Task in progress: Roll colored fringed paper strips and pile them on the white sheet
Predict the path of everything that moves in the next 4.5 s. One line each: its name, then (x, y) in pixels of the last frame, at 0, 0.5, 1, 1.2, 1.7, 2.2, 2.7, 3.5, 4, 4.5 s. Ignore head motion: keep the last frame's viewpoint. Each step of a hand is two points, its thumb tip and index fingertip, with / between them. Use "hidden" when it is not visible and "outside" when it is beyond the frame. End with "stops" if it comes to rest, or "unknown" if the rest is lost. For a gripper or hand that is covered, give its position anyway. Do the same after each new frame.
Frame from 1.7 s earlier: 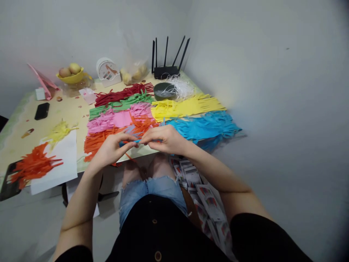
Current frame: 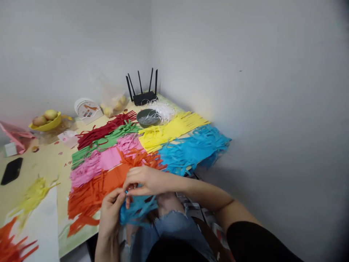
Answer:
blue fringed paper strip: (135, 208) (133, 186) (127, 190) (118, 191) (104, 216) outside outside outside outside hidden
left hand: (128, 192)/(127, 204) (125, 184)/(125, 191) (123, 185)/(125, 192) (116, 178)/(114, 180) (117, 181)/(117, 182) (118, 200)/(115, 197) (117, 210)/(113, 209) (94, 231)/(94, 217) (27, 247)/(29, 248) (140, 174)/(142, 168)
right hand: (126, 195)/(124, 192) (135, 122)/(135, 124) (139, 122)/(141, 120) (134, 124)/(132, 123) (115, 186)/(116, 177) (116, 201)/(116, 194) (113, 213)/(113, 209) (104, 222)/(101, 211) (156, 192)/(154, 184) (214, 150)/(205, 146)

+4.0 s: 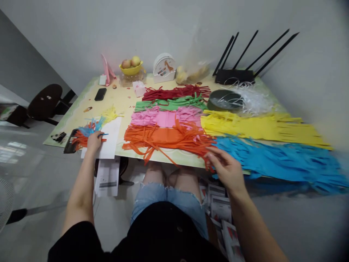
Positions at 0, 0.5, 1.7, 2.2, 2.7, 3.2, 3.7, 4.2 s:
blue fringed paper strip: (92, 130) hidden hidden (101, 124) stops
blue fringed paper strip: hidden (269, 148) hidden (173, 84) (181, 126) (193, 130) (197, 128) (219, 143)
left hand: (104, 133)/(105, 134) (205, 132)/(208, 130) unknown
right hand: (209, 156)/(206, 150) (313, 170)/(299, 159) (308, 148)/(306, 145) (278, 146)/(270, 143) (199, 128)/(196, 128) (233, 129)/(216, 124) (264, 134)/(226, 131) (250, 155)/(225, 139)

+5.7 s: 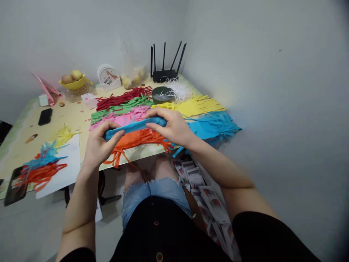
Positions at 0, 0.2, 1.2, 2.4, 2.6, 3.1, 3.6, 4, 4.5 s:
blue fringed paper strip: (135, 127) (135, 128) (136, 130) (137, 141) (138, 141) (136, 140) (138, 137) (140, 160) (141, 150)
left hand: (125, 132)/(119, 131) (123, 132)/(116, 131) (124, 135)/(122, 132) (134, 145)/(135, 147) (134, 143)/(132, 152) (130, 140)/(131, 137) (130, 134)/(133, 130) (136, 141)/(136, 151) (134, 137)/(134, 144)
right hand: (147, 124)/(144, 120) (146, 125)/(148, 123) (147, 128)/(146, 125) (150, 141)/(142, 145) (151, 142)/(143, 145) (132, 142)/(134, 145) (129, 133)/(131, 131) (135, 140)/(133, 141) (134, 135)/(133, 137)

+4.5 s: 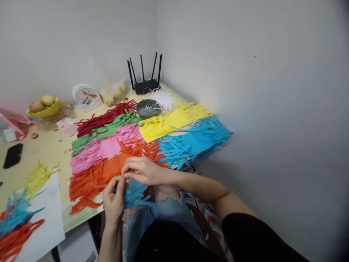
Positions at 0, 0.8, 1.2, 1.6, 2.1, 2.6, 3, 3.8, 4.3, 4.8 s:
blue fringed paper strip: (135, 195) (134, 190) (134, 190) (129, 184) (128, 177) (130, 187) (123, 193) (127, 187) stops
left hand: (124, 178)/(126, 184) (118, 174)/(118, 179) (119, 175)/(119, 180) (116, 170)/(115, 172) (119, 163)/(119, 162) (111, 175)/(109, 175) (105, 183)/(103, 184) (113, 175)/(112, 178) (114, 173)/(113, 176) (115, 172)/(114, 175)
right hand: (123, 179)/(123, 180) (141, 113)/(143, 110) (138, 114)/(141, 111) (140, 108)/(138, 107) (119, 157)/(121, 154) (137, 118)/(136, 118) (147, 104)/(146, 106) unknown

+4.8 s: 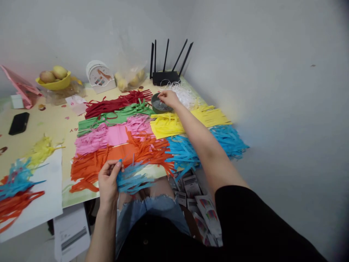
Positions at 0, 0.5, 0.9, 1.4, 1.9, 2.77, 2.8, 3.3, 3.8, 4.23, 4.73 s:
blue fringed paper strip: (133, 178) (128, 173) (125, 184) (128, 194) (129, 194) (19, 180) (19, 178) (17, 181) stops
left hand: (122, 162)/(119, 164) (121, 164)/(121, 163) (121, 181)/(117, 178) (119, 198)/(115, 194) (120, 196)/(116, 193) (31, 188)/(33, 186) (33, 188)/(35, 186) (109, 122)/(112, 121) (119, 110)/(116, 108) (118, 109)/(117, 110) (118, 107)/(117, 108)
right hand: (160, 99)/(157, 98) (122, 167)/(124, 161) (118, 188)/(121, 175) (118, 199)/(118, 195) (123, 188)/(123, 192) (124, 162)/(118, 157) (124, 161)/(118, 155) (128, 132)/(125, 129) (115, 110)/(117, 107) (124, 102)/(124, 101) unknown

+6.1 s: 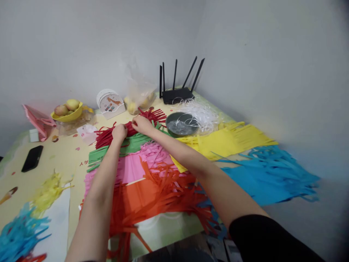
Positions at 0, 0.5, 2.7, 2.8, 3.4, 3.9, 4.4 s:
red fringed paper strip: (130, 127) (130, 126) (73, 107) (45, 105) (94, 225) outside hidden
left hand: (127, 129)/(126, 129) (129, 130)/(127, 130) (41, 97)/(48, 96) outside/(7, 91) (74, 248)/(86, 224) outside unknown
right hand: (134, 125)/(133, 125) (136, 125)/(136, 126) (130, 122)/(133, 120) (133, 122)/(135, 122) (113, 215)/(98, 202) outside unknown

